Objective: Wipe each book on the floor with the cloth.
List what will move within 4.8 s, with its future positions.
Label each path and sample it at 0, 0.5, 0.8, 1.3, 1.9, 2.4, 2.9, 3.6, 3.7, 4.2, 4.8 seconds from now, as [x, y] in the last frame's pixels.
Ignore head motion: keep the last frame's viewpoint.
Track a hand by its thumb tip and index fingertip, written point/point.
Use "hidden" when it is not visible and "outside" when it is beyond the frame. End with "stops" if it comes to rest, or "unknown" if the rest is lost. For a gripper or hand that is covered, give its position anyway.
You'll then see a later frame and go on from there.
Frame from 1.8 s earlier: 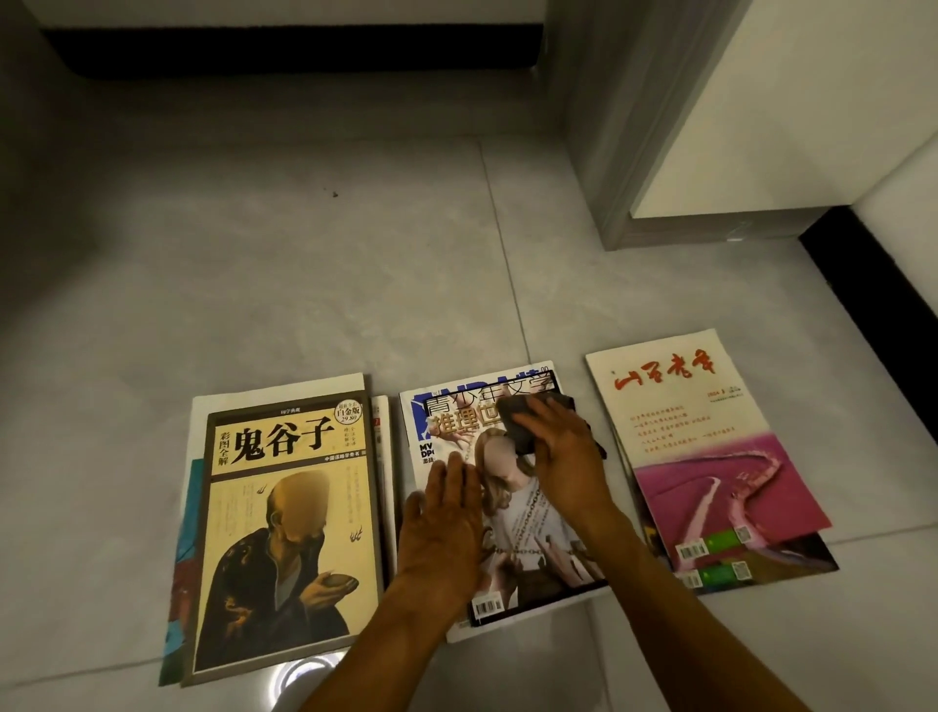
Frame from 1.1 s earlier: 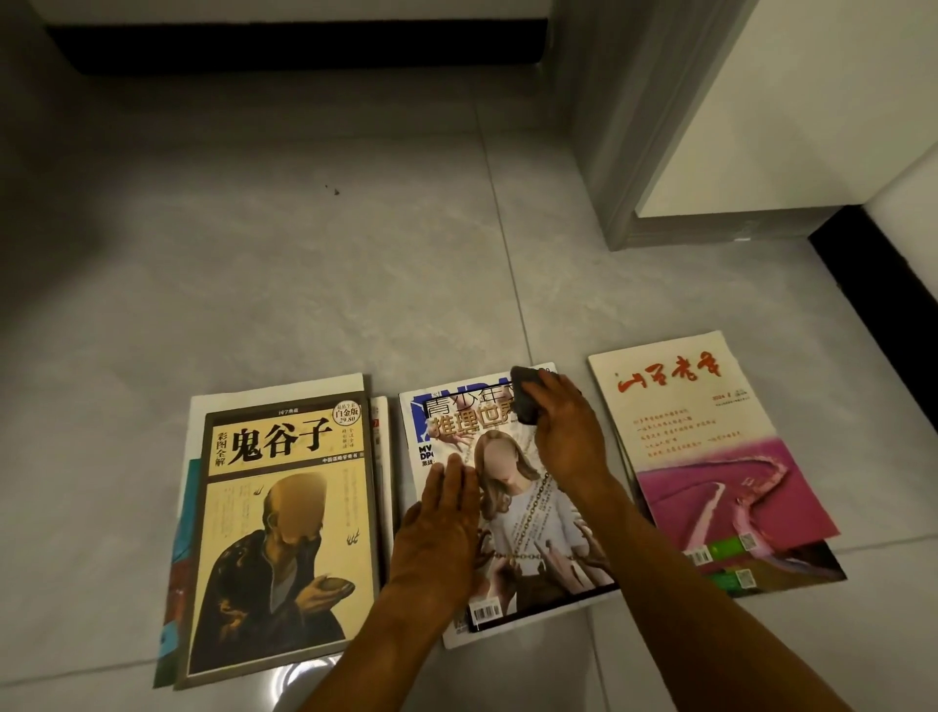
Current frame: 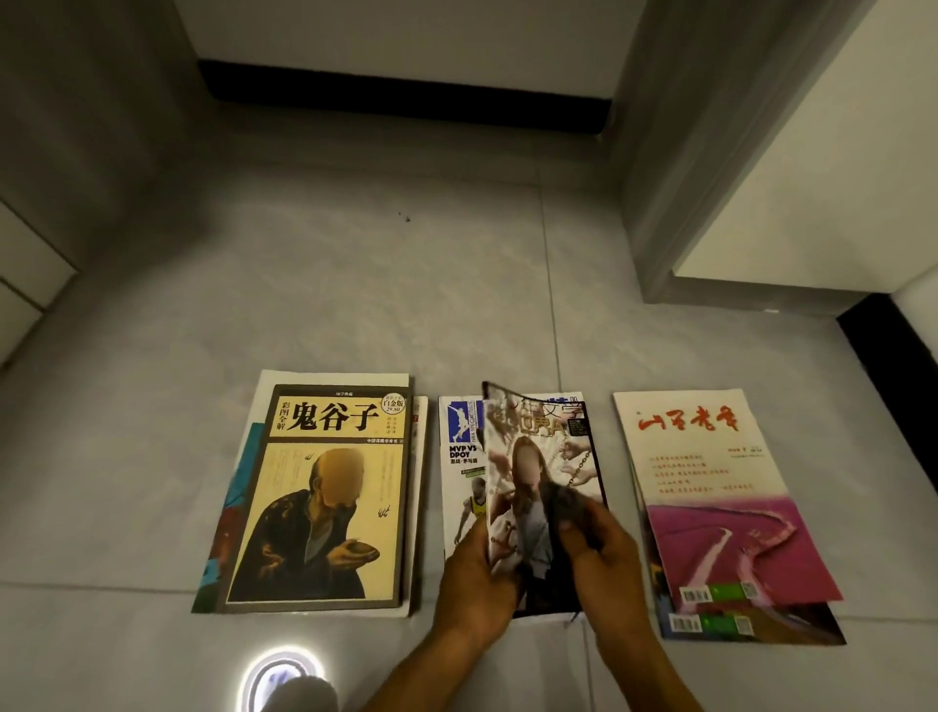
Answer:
dark grey cloth: [569, 517] [548, 452] [627, 471] [581, 492] [571, 454] [689, 436] [637, 409] [609, 408] [605, 400] [714, 458] [621, 409]
magazine with a girl and reaching hands on the cover: [536, 499] [570, 468] [560, 505] [542, 522] [550, 494] [546, 493] [552, 527] [573, 526] [569, 517] [580, 463] [571, 494]
left hand: [530, 561]/[524, 506] [530, 481]/[539, 463] [518, 493]/[520, 484] [507, 546]/[507, 535] [510, 497]/[511, 484] [486, 483]/[482, 465] [552, 532]/[546, 533] [570, 486]/[554, 504] [561, 475]/[551, 489] [543, 439]/[530, 425] [546, 466]/[543, 451]
right hand: [564, 515]/[562, 488] [569, 463]/[549, 422] [626, 481]/[617, 448] [568, 514]/[545, 480] [566, 465]/[548, 434] [690, 427]/[668, 405] [616, 414]/[611, 384] [614, 426]/[590, 382] [624, 420]/[599, 383] [699, 430]/[684, 391] [602, 422]/[595, 384]

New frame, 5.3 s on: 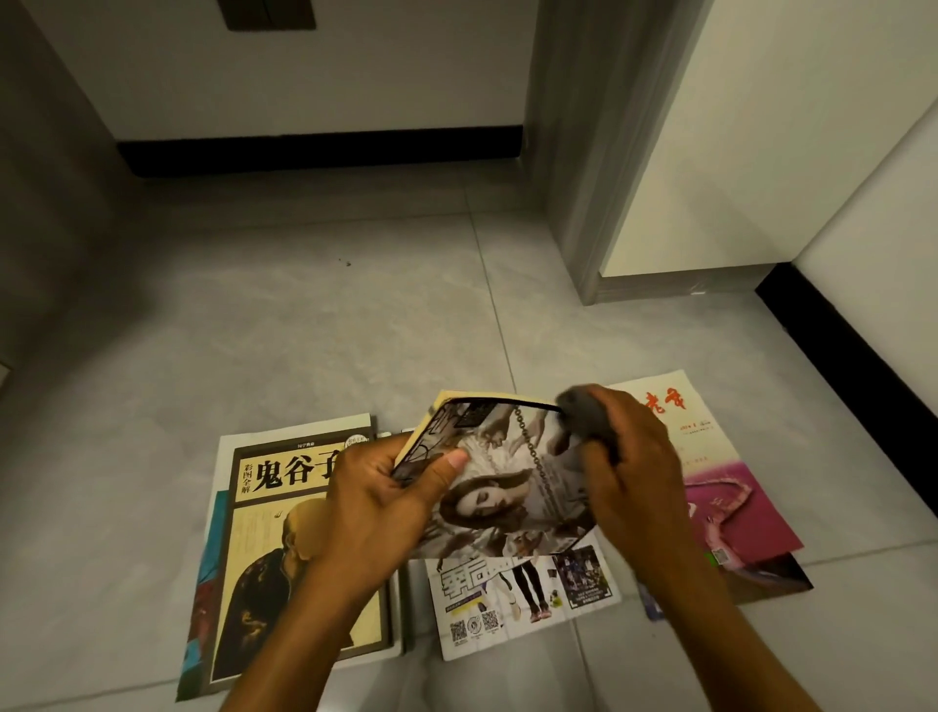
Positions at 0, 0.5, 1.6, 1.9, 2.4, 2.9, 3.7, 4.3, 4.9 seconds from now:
dark grey cloth: [586, 417] [555, 421] [554, 431] [642, 450] [651, 507] [549, 463] [472, 482] [515, 456] [469, 447]
magazine with a girl and reaching hands on the cover: [509, 482] [512, 485] [524, 496] [511, 456] [501, 525] [508, 542] [513, 537] stops
left hand: [460, 457]/[461, 461] [451, 463]/[456, 460] [511, 455]/[522, 451] [471, 445]/[470, 431] [498, 630]/[534, 611] [490, 611]/[530, 567] [497, 605]/[464, 500] [491, 603]/[451, 498] [516, 593]/[434, 487]
right hand: [591, 432]/[580, 396] [568, 439]/[557, 397] [571, 446]/[552, 397] [605, 462]/[612, 418] [636, 520]/[641, 475] [553, 476]/[544, 445] [485, 521]/[481, 472] [520, 499]/[511, 447] [468, 475]/[457, 437]

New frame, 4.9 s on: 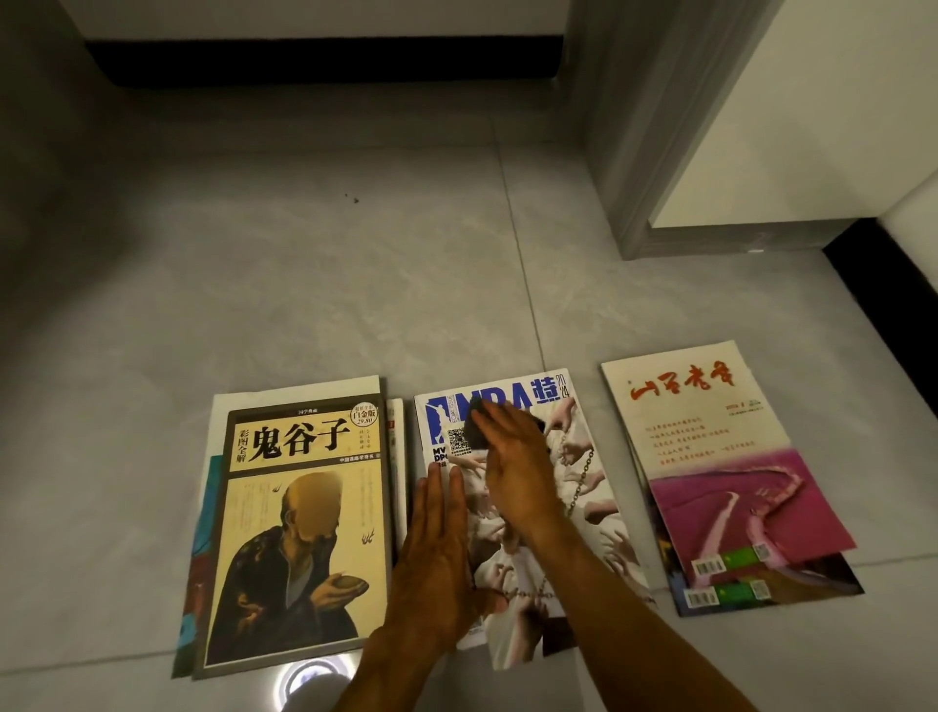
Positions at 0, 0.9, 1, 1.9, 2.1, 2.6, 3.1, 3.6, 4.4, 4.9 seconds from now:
dark grey cloth: [488, 418] [507, 490] [518, 577] [522, 588] [479, 452] [509, 626] [503, 531] [498, 420] [550, 446] [526, 519]
magazine with a girl and reaching hands on the cover: [542, 526] [542, 526] [542, 526] [542, 526] [542, 526] [538, 513] [544, 503] [541, 487] [535, 498] [535, 528]
left hand: [540, 590]/[450, 467] [468, 527]/[467, 464] [464, 524]/[466, 462] [481, 534]/[458, 466] [487, 540]/[460, 464] [473, 539]/[457, 463] [486, 525]/[461, 460] [494, 546]/[460, 464] [513, 572]/[488, 466] [489, 583]/[488, 478]
right hand: [486, 449]/[475, 406] [513, 492]/[527, 446] [540, 535]/[546, 492] [535, 591]/[501, 554] [488, 471]/[481, 435] [522, 672]/[499, 631] [514, 566]/[505, 518] [503, 442]/[493, 410] [548, 499]/[553, 444] [537, 567]/[538, 496]

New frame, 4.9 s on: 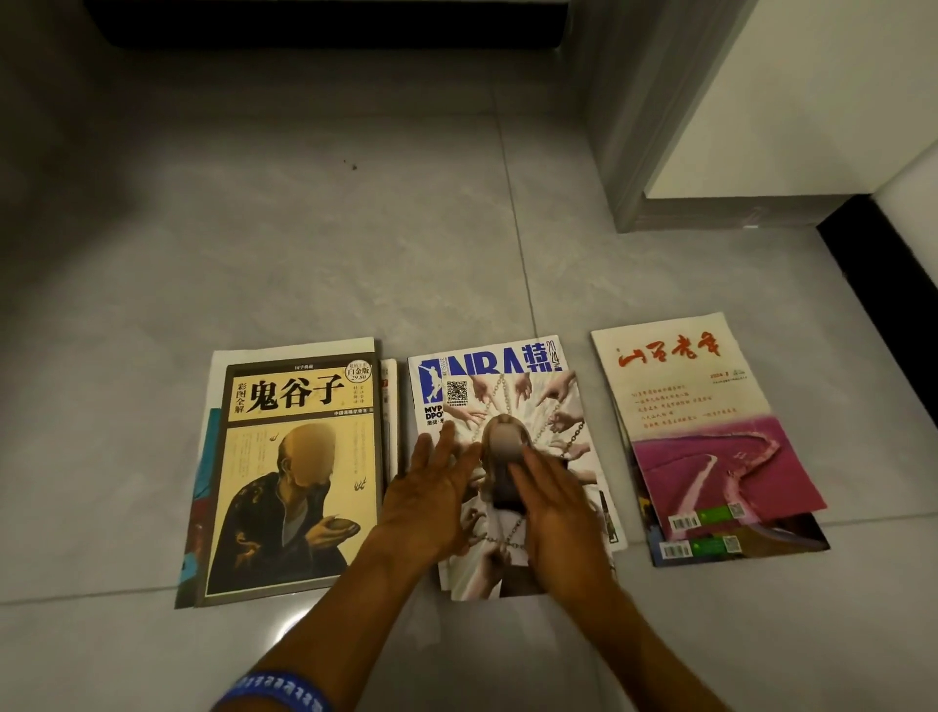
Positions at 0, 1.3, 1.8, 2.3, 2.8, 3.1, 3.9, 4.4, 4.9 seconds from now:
dark grey cloth: [511, 477] [520, 521] [508, 437] [531, 381] [531, 458] [536, 412] [518, 502] [521, 380] [489, 388]
magazine with a girl and reaching hands on the cover: [519, 482] [512, 471] [513, 453] stops
left hand: [474, 533]/[476, 436] [484, 533]/[467, 425] [497, 521]/[467, 413] [496, 524]/[468, 417] [496, 523]/[468, 415] [494, 526]/[463, 419] [491, 528]/[461, 421] [498, 528]/[461, 420] [488, 527]/[466, 421]
right hand: [521, 522]/[524, 455] [531, 588]/[511, 511] [510, 488]/[517, 433] [529, 418]/[531, 364] [526, 494]/[537, 425] [530, 470]/[545, 401] [492, 584]/[510, 501] [519, 431]/[524, 369] [490, 418]/[485, 362]

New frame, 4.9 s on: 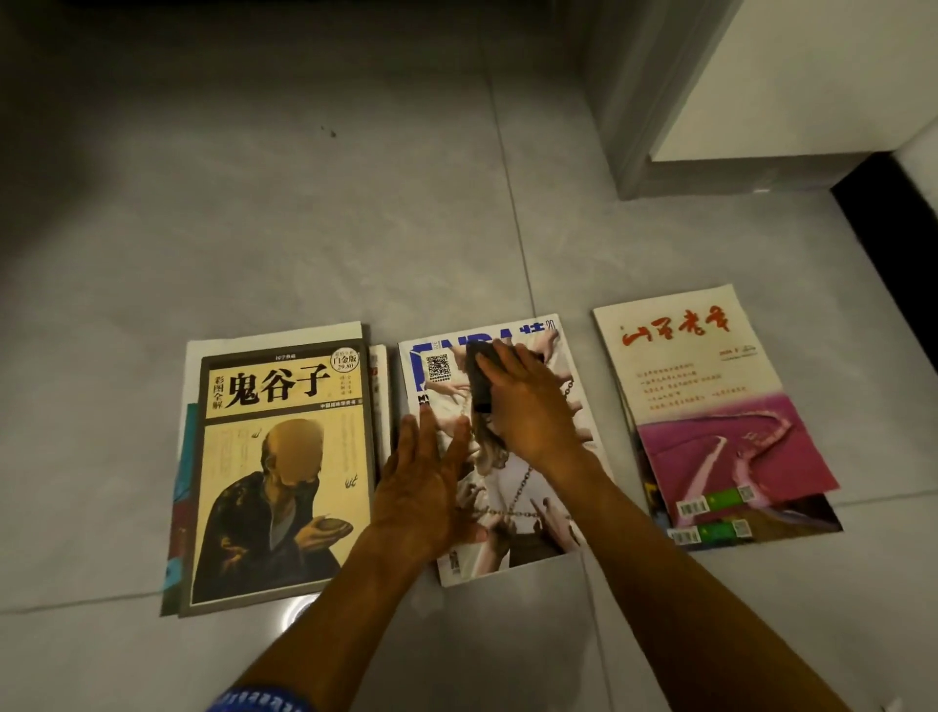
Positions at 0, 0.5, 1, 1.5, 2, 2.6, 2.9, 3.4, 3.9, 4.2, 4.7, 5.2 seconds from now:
dark grey cloth: [487, 373] [484, 517] [474, 457] [585, 465] [599, 532] [627, 528] [776, 425] [675, 452] [513, 447] [548, 410] [490, 435] [477, 469]
magazine with a girl and reaching hands on the cover: [507, 448] [507, 448] [507, 448] [516, 458] [548, 514] [558, 523] [688, 433] [702, 399] stops
left hand: [489, 520]/[463, 410] [446, 475]/[452, 413] [463, 461]/[448, 400] [529, 521]/[510, 439] [549, 551]/[557, 492] [552, 588]/[558, 533] [518, 523]/[521, 477] [495, 546]/[472, 511] [491, 516]/[465, 465] [495, 511]/[450, 426] [487, 510]/[430, 421] [488, 501]/[423, 422]
right hand: [488, 404]/[482, 345] [476, 561]/[460, 499] [471, 507]/[465, 440] [576, 478]/[598, 445] [590, 531]/[606, 495] [605, 549]/[624, 499] [762, 430]/[791, 383] [666, 461]/[673, 440] [502, 468]/[516, 436] [554, 430]/[553, 383] [502, 459]/[495, 404] [486, 502]/[462, 453]

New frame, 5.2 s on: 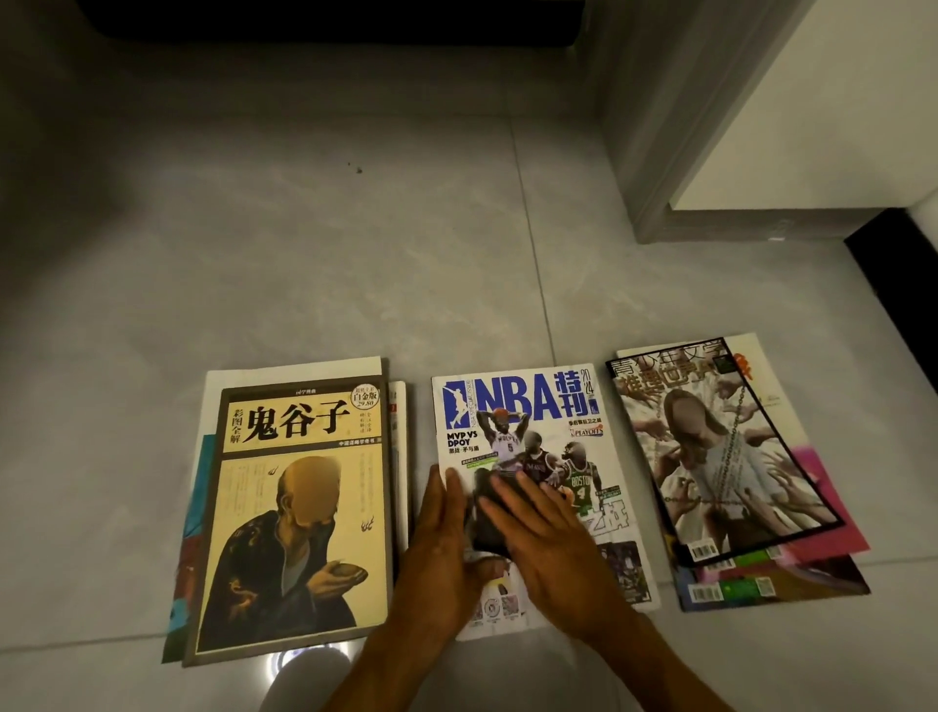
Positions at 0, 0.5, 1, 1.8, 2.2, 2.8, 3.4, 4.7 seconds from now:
dark grey cloth: [497, 512] [488, 469] [500, 427] [580, 388] [501, 411] [480, 522] [470, 460] [552, 409]
left hand: [509, 548]/[446, 464] [520, 548]/[461, 449] [524, 547]/[461, 452] [518, 547]/[455, 453] [520, 548]/[457, 456] [451, 471]/[474, 451] [441, 456]/[446, 432] [512, 505]/[511, 424]
right hand: [506, 548]/[482, 496] [502, 505]/[493, 441] [502, 469]/[499, 407] [584, 419]/[592, 366] [521, 444]/[493, 398] [500, 566]/[461, 510] [485, 495]/[463, 439] [560, 448]/[536, 408]

